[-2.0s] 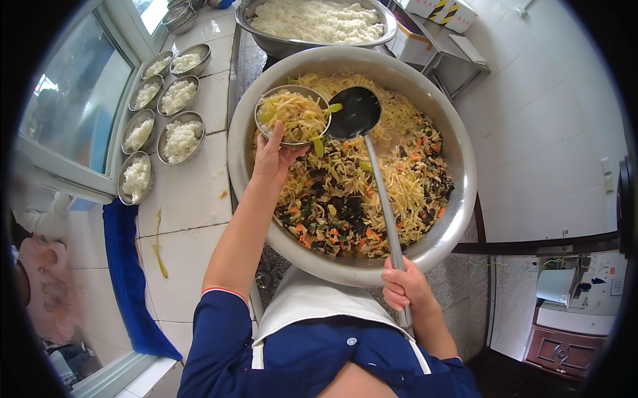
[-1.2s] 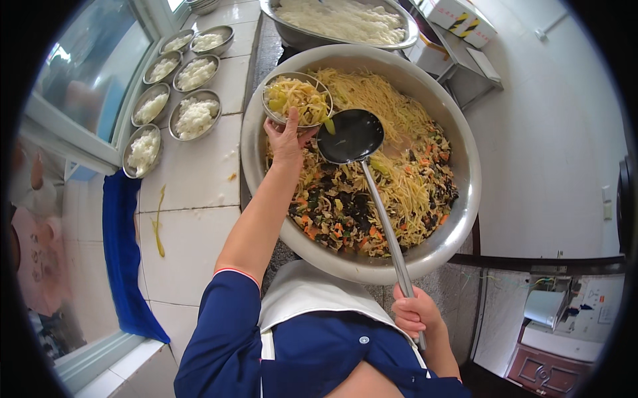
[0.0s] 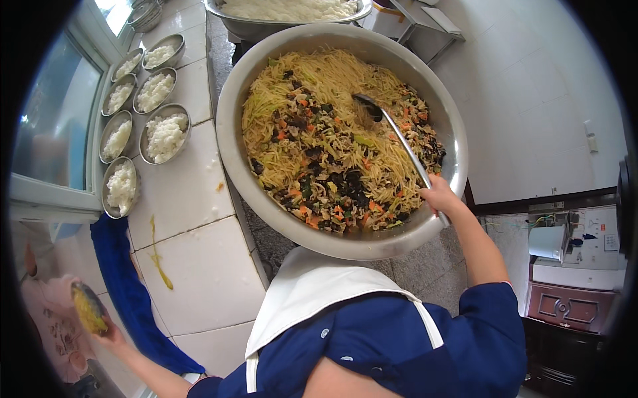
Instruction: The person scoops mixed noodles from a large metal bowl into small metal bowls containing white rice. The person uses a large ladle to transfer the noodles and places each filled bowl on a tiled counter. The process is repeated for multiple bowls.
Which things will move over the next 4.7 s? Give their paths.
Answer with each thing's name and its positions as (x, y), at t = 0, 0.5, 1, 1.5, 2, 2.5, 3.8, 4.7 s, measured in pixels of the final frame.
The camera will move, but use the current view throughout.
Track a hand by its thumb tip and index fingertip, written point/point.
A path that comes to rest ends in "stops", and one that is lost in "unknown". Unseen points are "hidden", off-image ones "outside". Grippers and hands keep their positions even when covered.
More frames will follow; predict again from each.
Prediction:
long metal ladle: (399, 137) (384, 158) (412, 170) (422, 185) (438, 170) (401, 158) (417, 157) (388, 178)
small metal bowl of rice: (165, 134) (165, 134) (166, 132) (243, 144) (350, 137) (347, 115) (92, 293) (92, 299)
left hand: (90, 329)/(87, 315) (97, 256)/(108, 245) (173, 151)/(173, 145) (233, 177)/(237, 154) (337, 140)/(326, 138) (335, 120)/(318, 121) (90, 310)/(93, 304) (146, 213)/(146, 213)
right hand: (423, 191)/(425, 189) (384, 187)/(395, 198) (429, 228)/(432, 225) (433, 223)/(440, 228) (455, 238)/(457, 239) (421, 252)/(426, 252) (422, 207)/(426, 205) (391, 215)/(401, 222)

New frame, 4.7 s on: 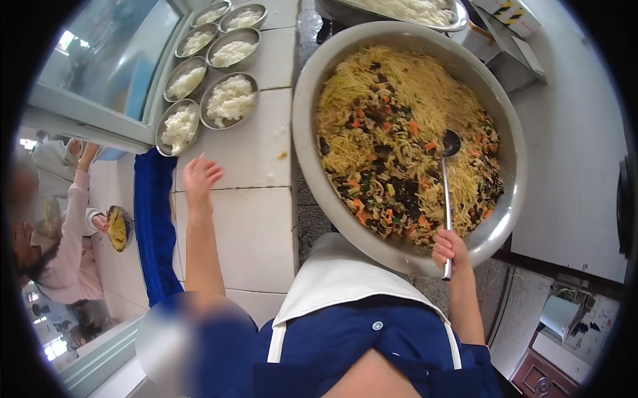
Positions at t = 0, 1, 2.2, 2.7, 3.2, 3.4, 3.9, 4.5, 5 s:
long metal ladle: (447, 189) (481, 190) (442, 173) (462, 171) (479, 179) (478, 171) (468, 173) (445, 179) (478, 190)
small metal bowl of rice: (230, 100) (431, 129) (413, 140) (424, 140) (196, 205) (117, 209) (107, 228) (78, 268) hidden
small metal bowl of rice: (233, 50) (233, 50) (233, 50) (233, 50) (233, 50) (233, 50) (233, 50) (233, 50) (273, 103)
left hand: (201, 159)/(199, 159) (416, 125)/(407, 127) (367, 110)/(382, 126) (368, 114)/(379, 120) (179, 168)/(212, 146) (110, 228)/(118, 207) (100, 243)/(107, 233) (224, 137)/(234, 137) (288, 128)/(286, 112)
right hand: (440, 226)/(447, 235) (473, 261)/(474, 260) (457, 237)/(459, 236) (477, 264)/(482, 263) (468, 235)/(471, 234) (466, 206)/(468, 207) (465, 222)/(467, 220) (438, 215)/(445, 223) (480, 238)/(486, 245)

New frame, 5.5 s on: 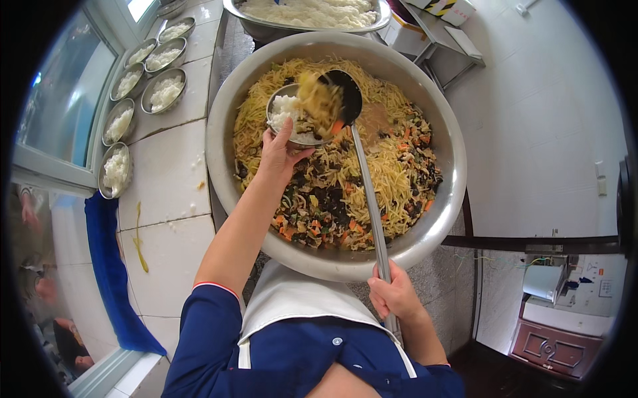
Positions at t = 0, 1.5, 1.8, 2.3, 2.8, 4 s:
long metal ladle: (367, 184) (370, 126) (415, 161) (378, 175) (394, 188) (366, 174)
small metal bowl of rice: (299, 115) (73, 265) (66, 265) hidden hidden hidden
small metal bowl of rice: (116, 170) (116, 170) (116, 170) (116, 170) (100, 180) (304, 124)
left hand: (290, 119)/(285, 123) (70, 282)/(74, 270) (64, 275)/(66, 269) (125, 185)/(135, 184) (112, 197)/(109, 183) (295, 125)/(289, 128)
right hand: (372, 281)/(378, 280) (401, 178)/(403, 167) (425, 212)/(429, 207) (377, 200)/(386, 207) (396, 214)/(406, 226) (368, 266)/(375, 265)

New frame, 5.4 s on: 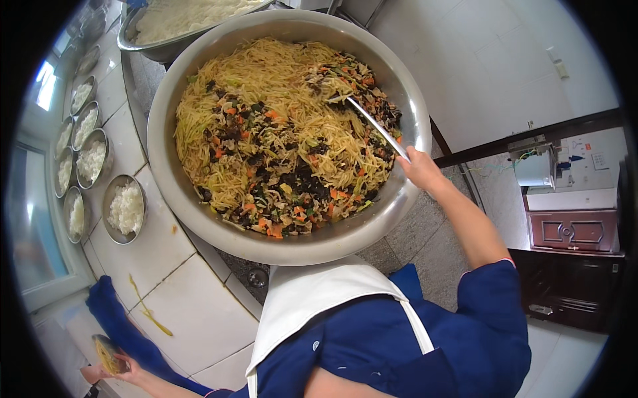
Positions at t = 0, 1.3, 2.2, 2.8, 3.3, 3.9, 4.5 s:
long metal ladle: (375, 125) (374, 103) (373, 149) (363, 151) (328, 137) (371, 152) (342, 99)
small metal bowl of rice: (125, 209) (125, 209) (201, 159) (286, 110) (251, 112) (116, 255) (111, 314)
left hand: (108, 370)/(105, 358) (133, 237)/(145, 235) (194, 189)/(200, 174) (276, 113)/(273, 122) (236, 129)/(231, 126) (102, 304)/(112, 270) (112, 379)/(111, 370)
right hand: (399, 157)/(409, 160) (375, 137)/(377, 148) (382, 162)/(385, 171) (397, 209)/(394, 225) (379, 221)/(389, 222) (377, 178)/(384, 186) (348, 132)/(352, 129)

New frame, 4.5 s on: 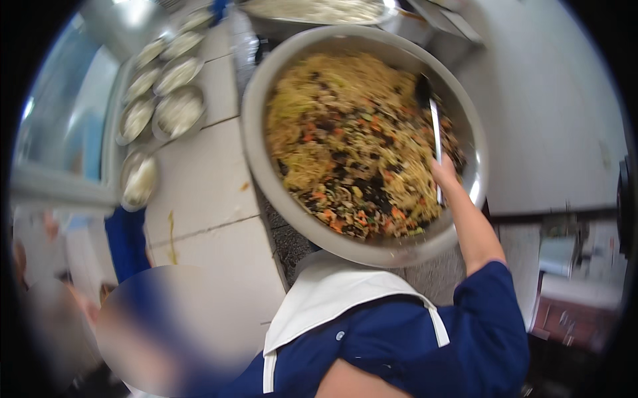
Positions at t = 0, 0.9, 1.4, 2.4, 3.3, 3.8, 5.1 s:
long metal ladle: (436, 131) (442, 164) (462, 170) (445, 150) (397, 155) (463, 175) (430, 157)
small metal bowl of rice: (163, 229) (123, 287) hidden hidden hidden hidden hidden
small metal bowl of rice: (179, 112) (178, 145) (254, 120) (329, 117) (282, 120) (115, 243) hidden
left hand: (97, 296)/(100, 287) (203, 158)/(206, 157) (282, 145)/(286, 127) (320, 136)/(320, 125) (240, 148)/(268, 136) (98, 323)/(105, 295) (181, 172)/(191, 172)
right hand: (433, 160)/(435, 158) (442, 183)/(451, 191) (466, 197)/(475, 205) (447, 232)/(450, 229) (440, 251)/(445, 248) (447, 205)/(452, 196) (428, 175)/(437, 182)

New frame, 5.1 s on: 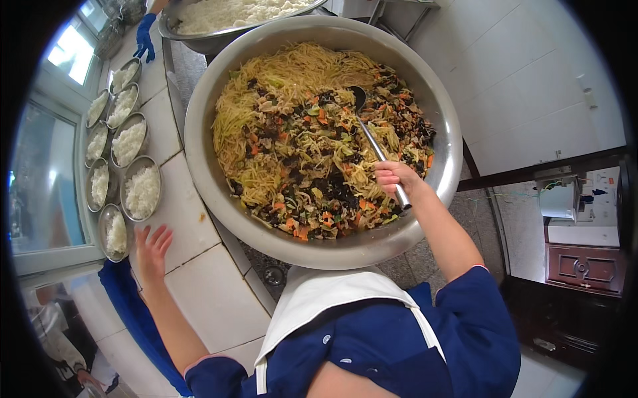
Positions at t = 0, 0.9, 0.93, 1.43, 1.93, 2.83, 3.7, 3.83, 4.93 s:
long metal ladle: (374, 144) (397, 160) (394, 162) (356, 158) (371, 164) (389, 142) (361, 136) (368, 143) (380, 160)
small metal bowl of rice: (142, 188) (297, 132) (299, 131) (270, 139) (200, 180) (117, 365) (116, 354) (116, 354) hidden
small metal bowl of rice: (114, 233) (114, 233) (114, 233) (114, 233) (114, 233) (114, 233) (132, 272) (131, 273) (297, 108)
left hand: (136, 232)/(147, 226) (283, 138)/(277, 140) (287, 135)/(280, 139) (257, 150)/(258, 145) (188, 190)/(208, 168) (124, 371)/(125, 362) (127, 286)/(135, 289) (134, 287)/(135, 282) (294, 118)/(283, 120)
right hand: (376, 165)/(388, 171) (419, 210)/(424, 216) (419, 215)/(423, 221) (404, 233)/(410, 228) (390, 232)/(397, 232) (387, 174)/(388, 174) (366, 166)/(375, 169) (375, 166)/(386, 172) (410, 235)/(414, 234)

